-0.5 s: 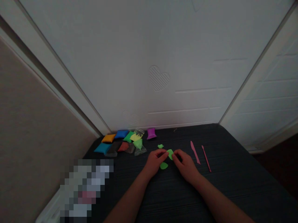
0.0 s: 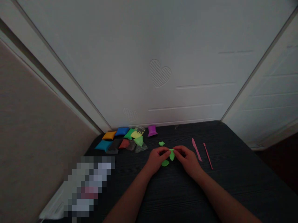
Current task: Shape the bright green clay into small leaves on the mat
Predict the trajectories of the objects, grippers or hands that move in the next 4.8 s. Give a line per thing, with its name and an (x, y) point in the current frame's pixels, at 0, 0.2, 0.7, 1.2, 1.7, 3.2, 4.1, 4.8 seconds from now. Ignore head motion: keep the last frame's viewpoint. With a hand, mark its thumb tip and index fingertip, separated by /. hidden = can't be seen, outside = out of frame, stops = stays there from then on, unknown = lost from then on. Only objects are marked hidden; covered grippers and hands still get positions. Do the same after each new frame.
flat green clay leaf: (172, 155) (170, 155) (171, 152) (173, 153) (172, 152) (173, 154) (177, 152) (177, 152)
flat green clay leaf: (165, 163) (165, 163) (165, 163) (164, 164) (160, 156) (163, 154) (169, 157) (168, 156)
left hand: (171, 152)/(171, 153) (171, 153)/(172, 152) (173, 155)/(173, 151) (166, 160)/(167, 157) (163, 157)/(162, 155) (163, 155)/(162, 149) (164, 160)/(166, 158) (167, 158)/(167, 155)
right hand: (175, 152)/(173, 150) (174, 153)/(172, 151) (175, 151)/(174, 150) (175, 151)/(173, 149) (174, 151)/(173, 151) (173, 157)/(171, 153) stops

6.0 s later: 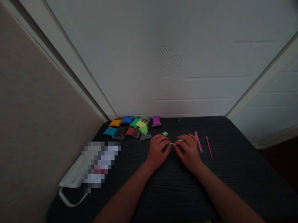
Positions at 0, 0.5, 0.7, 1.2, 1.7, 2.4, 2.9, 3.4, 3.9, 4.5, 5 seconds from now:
flat green clay leaf: (180, 141) (179, 141) (179, 142) (178, 141) (174, 144) (163, 137) (164, 137) (172, 144) stops
flat green clay leaf: (171, 144) (172, 149) (175, 158) (171, 160) (171, 161) (169, 159) (165, 157) stops
left hand: (170, 146)/(172, 143) (171, 150)/(172, 149) (173, 157)/(173, 157) (172, 161)/(170, 159) (173, 148)/(175, 143) (163, 139)/(163, 139) (164, 139)/(164, 139) (172, 145)/(172, 144) (171, 144)/(172, 144) (172, 146)/(172, 145) (170, 145)/(171, 147)
right hand: (176, 146)/(175, 144) (183, 140)/(182, 136) (182, 141)/(183, 138) (181, 141)/(181, 140) (179, 144)/(175, 140) (170, 159)/(168, 157) (169, 152)/(166, 147) (175, 146)/(173, 144) (175, 146)/(174, 146) (177, 144)/(176, 143) (177, 143)/(175, 144)

